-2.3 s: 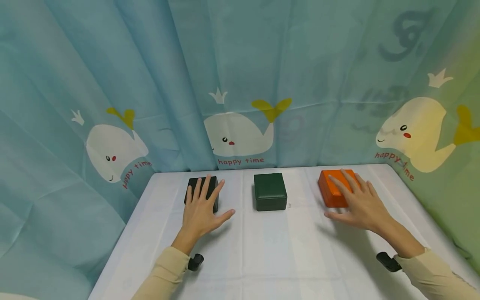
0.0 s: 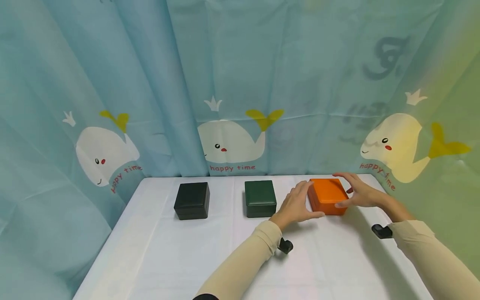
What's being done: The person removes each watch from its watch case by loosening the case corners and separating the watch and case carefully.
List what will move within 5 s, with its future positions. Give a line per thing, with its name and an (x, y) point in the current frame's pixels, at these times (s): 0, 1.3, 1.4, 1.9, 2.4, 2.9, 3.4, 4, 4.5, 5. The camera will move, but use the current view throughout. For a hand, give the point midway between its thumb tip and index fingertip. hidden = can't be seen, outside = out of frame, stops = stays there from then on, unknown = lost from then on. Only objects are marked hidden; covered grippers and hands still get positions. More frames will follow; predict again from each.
right hand: (334, 191) (334, 194) (334, 193) (334, 194) (335, 193) (334, 193) (335, 189) (336, 186) (334, 180) (334, 174)

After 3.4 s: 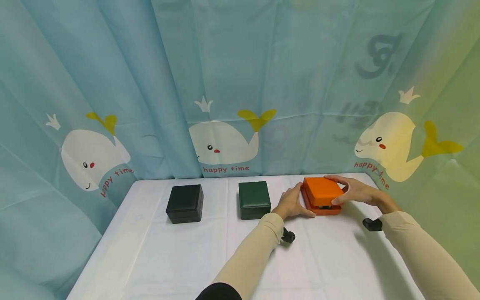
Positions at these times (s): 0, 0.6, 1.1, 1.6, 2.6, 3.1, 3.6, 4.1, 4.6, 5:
right hand: (329, 190) (330, 187) (328, 180) (329, 174) (329, 173) (330, 166) (339, 166) (344, 175) (342, 183) (339, 188)

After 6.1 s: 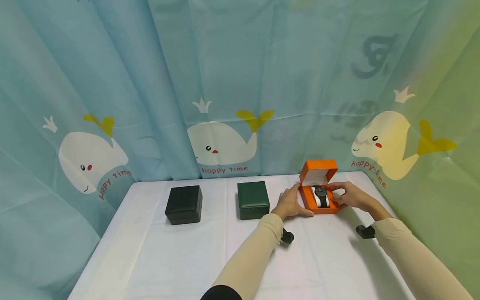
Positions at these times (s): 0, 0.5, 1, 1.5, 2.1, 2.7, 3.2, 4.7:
left hand: (307, 199) (308, 199) (310, 196) (311, 195) (319, 194) (320, 198) (318, 199) (321, 191)

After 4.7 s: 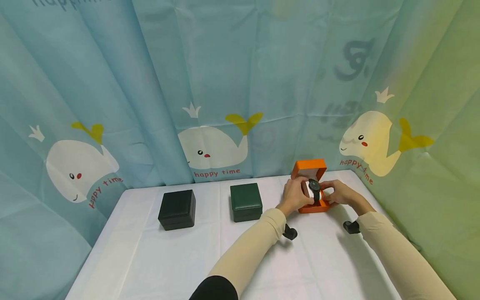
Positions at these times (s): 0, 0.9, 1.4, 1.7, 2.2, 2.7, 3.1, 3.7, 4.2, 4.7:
right hand: (320, 195) (321, 195) (321, 195) (321, 195) (320, 195) (322, 188) (325, 185) (323, 184) (320, 183) (316, 187)

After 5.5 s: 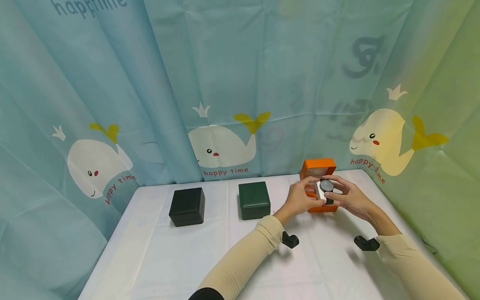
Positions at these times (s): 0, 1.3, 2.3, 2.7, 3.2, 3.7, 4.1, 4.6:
black wristwatch: (327, 188) (330, 188) (336, 192) (336, 193) (338, 198) (340, 205) (341, 214) (337, 222)
left hand: (323, 191) (321, 191) (316, 191) stops
right hand: (325, 187) (329, 187) (333, 187) (333, 189) (334, 194) (337, 201) (338, 209) (335, 216)

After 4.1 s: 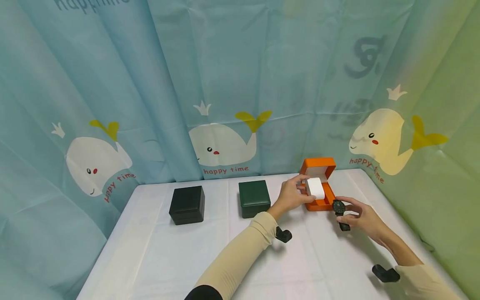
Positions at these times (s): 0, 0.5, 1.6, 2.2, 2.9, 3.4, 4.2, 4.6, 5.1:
black wristwatch: (341, 212) (336, 220) (331, 224) stops
right hand: (338, 208) (335, 215) (327, 221) (326, 222) (326, 222) (328, 218) (335, 215) (337, 213) (339, 211)

